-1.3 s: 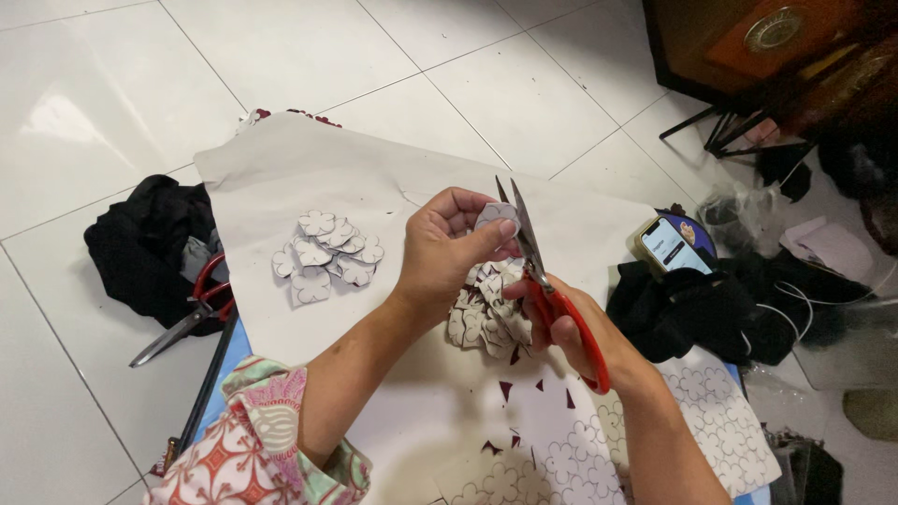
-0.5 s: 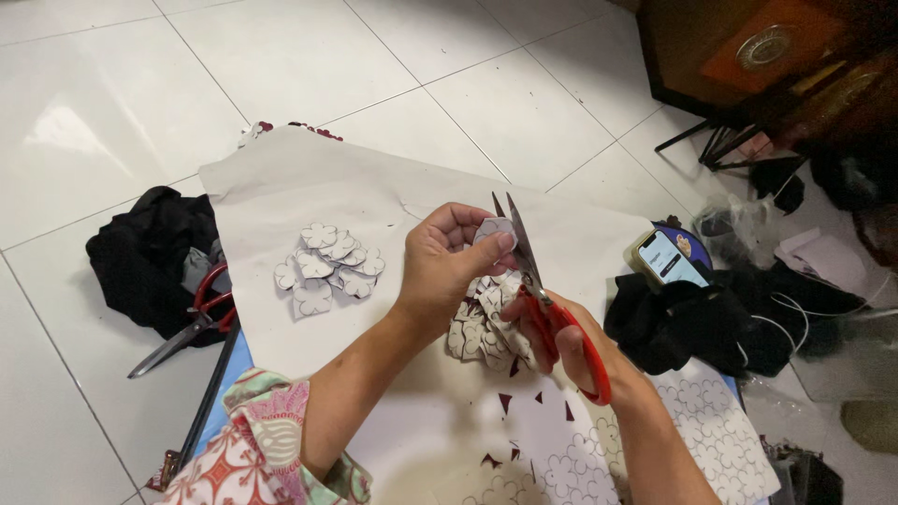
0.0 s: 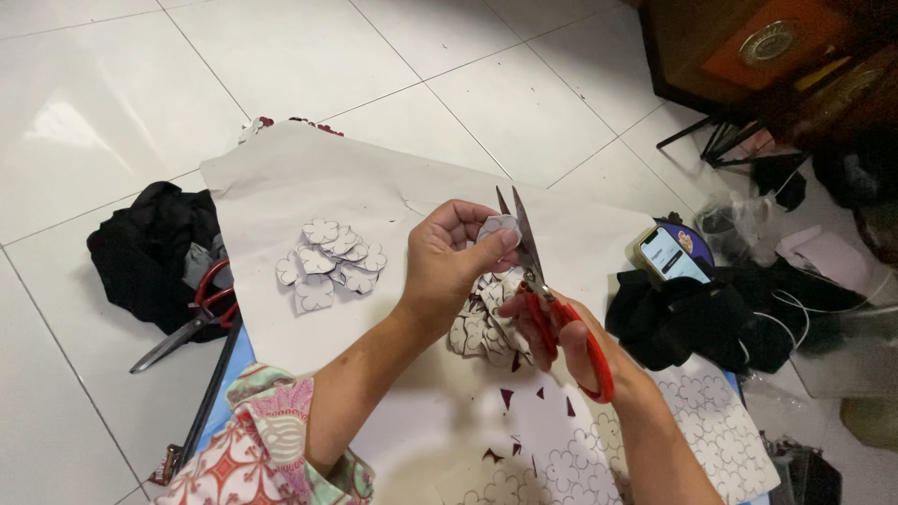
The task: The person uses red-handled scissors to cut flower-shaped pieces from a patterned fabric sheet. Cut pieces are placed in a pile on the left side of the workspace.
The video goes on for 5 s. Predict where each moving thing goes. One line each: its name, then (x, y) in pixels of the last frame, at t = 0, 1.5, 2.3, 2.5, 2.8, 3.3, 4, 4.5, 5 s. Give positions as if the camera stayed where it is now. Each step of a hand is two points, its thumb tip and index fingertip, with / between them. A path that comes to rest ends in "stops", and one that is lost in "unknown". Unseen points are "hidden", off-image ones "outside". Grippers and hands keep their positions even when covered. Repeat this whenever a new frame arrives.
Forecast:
white flower-patterned fabric piece: (500, 231) (495, 231) (467, 208) (468, 206) (469, 206) (471, 205) (476, 211) stops
left hand: (508, 235)/(500, 223) (500, 229)/(500, 219) (475, 212)/(484, 192) (476, 211)/(479, 189) (478, 213)/(481, 188) (481, 212)/(482, 185) (485, 216)/(479, 194) (484, 219)/(479, 200) (485, 221)/(481, 201)
right hand: (591, 330)/(508, 319) (590, 322)/(522, 321) (534, 332)/(555, 313) (532, 333)/(555, 320) (536, 322)/(537, 319) (562, 330)/(543, 322) (557, 318)/(523, 326) (567, 312)/(522, 330) (559, 316)/(523, 331)

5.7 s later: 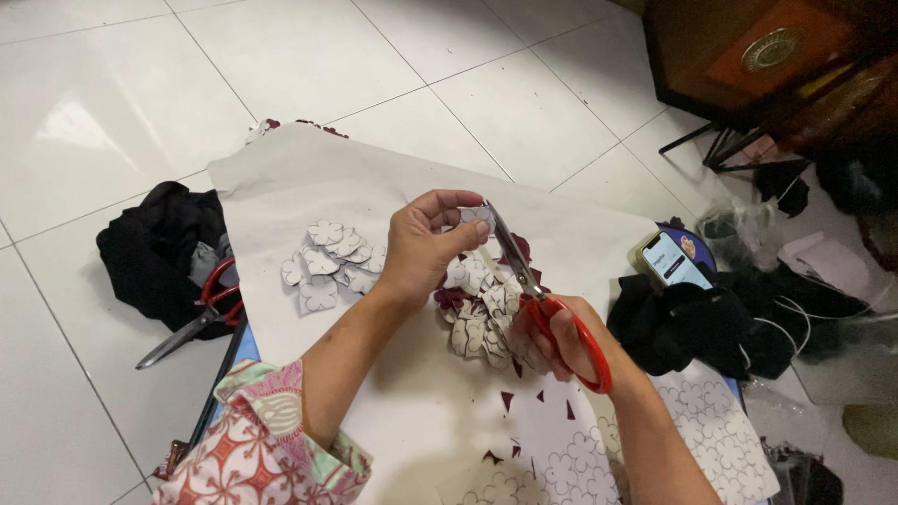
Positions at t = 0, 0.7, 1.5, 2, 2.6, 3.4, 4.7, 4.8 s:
red-handled scissors: (540, 297) (543, 298) (568, 278) (569, 279) (550, 296) stops
white flower-patterned fabric piece: (476, 219) (479, 227) (525, 275) (509, 264) (496, 240) stops
left hand: (484, 227)/(481, 202) (483, 233)/(481, 206) (516, 274)/(510, 259) (511, 258)/(510, 255) (501, 233)/(496, 232) stops
right hand: (568, 303)/(527, 342) (583, 297)/(527, 342) (532, 300)/(536, 297) (558, 288)/(536, 294) (581, 315)/(521, 319) (599, 321)/(520, 325) (618, 312)/(526, 338) (622, 314)/(523, 336)

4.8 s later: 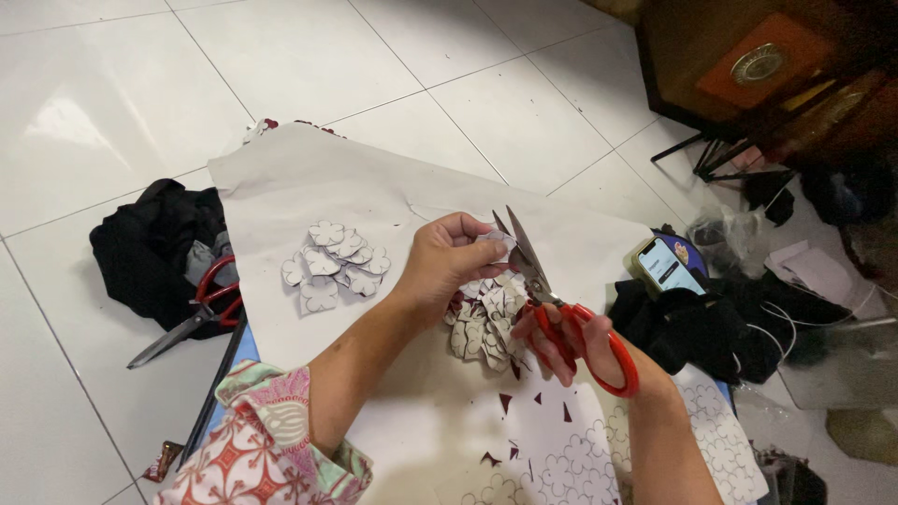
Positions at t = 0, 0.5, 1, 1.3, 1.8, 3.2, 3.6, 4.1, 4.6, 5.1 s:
red-handled scissors: (550, 303) (557, 288) (556, 288) (551, 292) (567, 285) (584, 272) (581, 272) (594, 264) (609, 262) (613, 261)
white flower-patterned fabric piece: (497, 244) (492, 245) (379, 236) (318, 231) stops
left hand: (502, 243)/(494, 238) (499, 242)/(494, 235) (384, 243)/(385, 210) (440, 300)/(441, 282) (483, 335)/(493, 318) (502, 271)/(498, 260) (489, 274)/(494, 261) (526, 307)/(540, 268) (486, 304)/(498, 274) (507, 282)/(509, 242)
right hand: (618, 318)/(520, 338) (620, 300)/(536, 333) (599, 284)/(533, 324) (591, 288)/(532, 328) (615, 281)/(537, 320) (627, 271)/(549, 300) (623, 270)/(548, 299) (636, 262)/(555, 288) (656, 259)/(569, 280) (658, 259)/(572, 279)

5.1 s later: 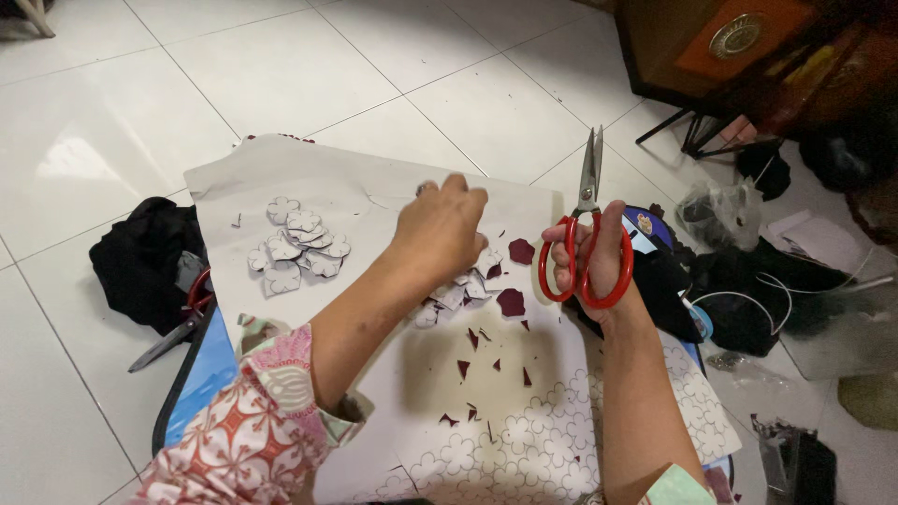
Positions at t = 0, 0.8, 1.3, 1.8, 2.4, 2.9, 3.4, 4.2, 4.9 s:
red-handled scissors: (588, 216) (584, 216) (543, 236) (538, 239) (542, 235) (535, 235) (541, 234) (535, 235) (524, 243)
heap of white and maroon fabric pieces: (460, 285) (451, 274) (462, 271) (466, 264) (463, 259) (465, 258) (463, 261) (458, 273) (456, 281)
right hand: (630, 206)/(551, 242) (616, 203)/(551, 242) (521, 250)/(523, 263) (512, 266)/(523, 265) (514, 258)/(526, 262) (509, 259)/(519, 261) (518, 259)/(523, 259) (519, 270)/(517, 246) (512, 279)/(502, 261)

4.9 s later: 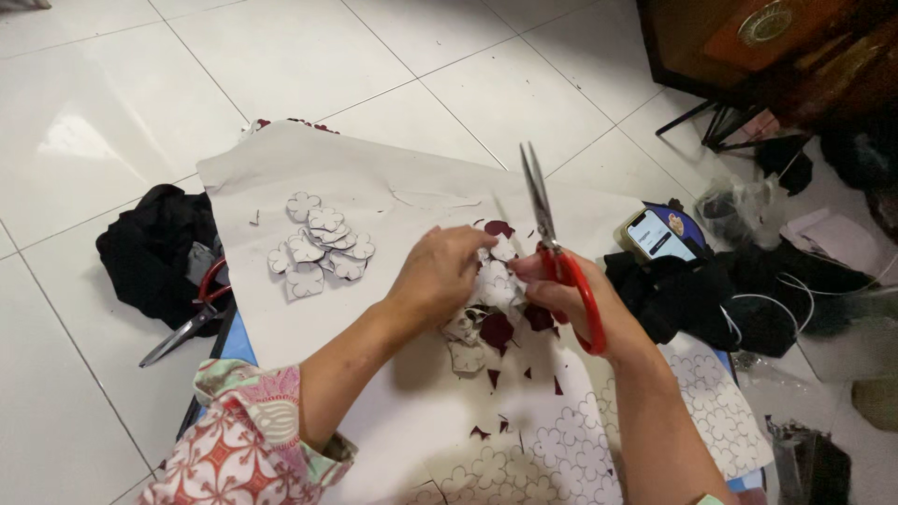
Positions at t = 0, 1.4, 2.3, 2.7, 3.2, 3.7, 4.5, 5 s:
red-handled scissors: (553, 250) (591, 232) (592, 246) (583, 267) (577, 299) (514, 308) (487, 313) (484, 315)
white flower-patterned fabric piece: hidden hidden hidden (518, 289) (516, 326) (425, 230) (428, 248) (434, 253)
heap of white and maroon fabric pieces: (488, 292) (496, 296) (520, 341) (414, 347) stops
left hand: (470, 259)/(491, 244) (463, 238)/(482, 229) (502, 277)/(522, 253) (502, 301)/(504, 284) (526, 335)/(531, 303) (442, 246)/(443, 233) (436, 251)/(433, 241) (440, 256)/(436, 249)
right hand: (540, 286)/(529, 267) (557, 255)/(549, 249) (563, 269)/(556, 262) (555, 295)/(552, 287) (539, 332)/(541, 315) (498, 341)/(496, 329) (479, 339)/(466, 327) (488, 348)/(458, 324)

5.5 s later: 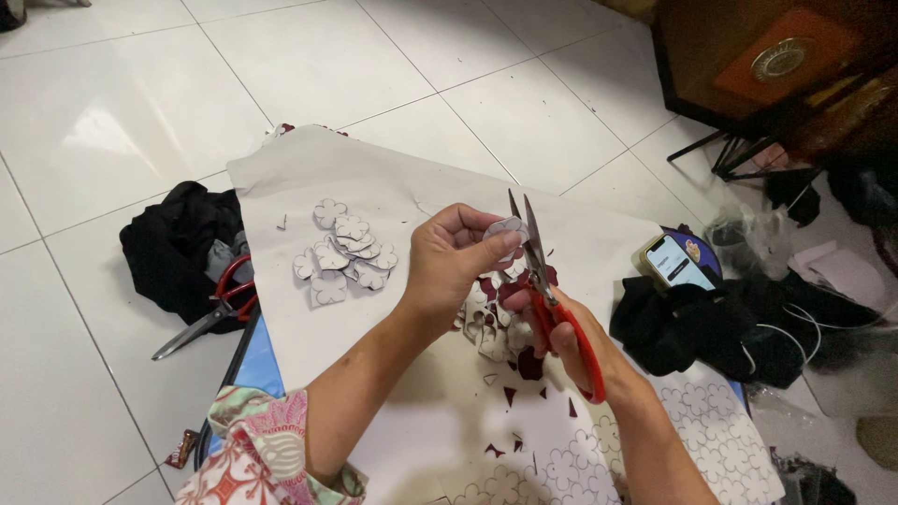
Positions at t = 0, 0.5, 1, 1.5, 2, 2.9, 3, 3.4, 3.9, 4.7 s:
left hand: (511, 237)/(503, 231) (512, 244)/(504, 236) (509, 242)/(502, 227) (508, 245)/(503, 232) (505, 240)/(498, 228) (507, 243)/(509, 222) (508, 244)/(510, 219) (508, 246)/(508, 211) (506, 247)/(506, 210) (502, 243)/(503, 232)
right hand: (572, 329)/(511, 309) (573, 335)/(516, 320) (589, 337)/(532, 334) (579, 337)/(527, 335) (572, 330)/(528, 335) (576, 328)/(525, 318) (578, 330)/(526, 320) (585, 333)/(536, 330) (589, 330)/(546, 338) (583, 317)/(539, 337)

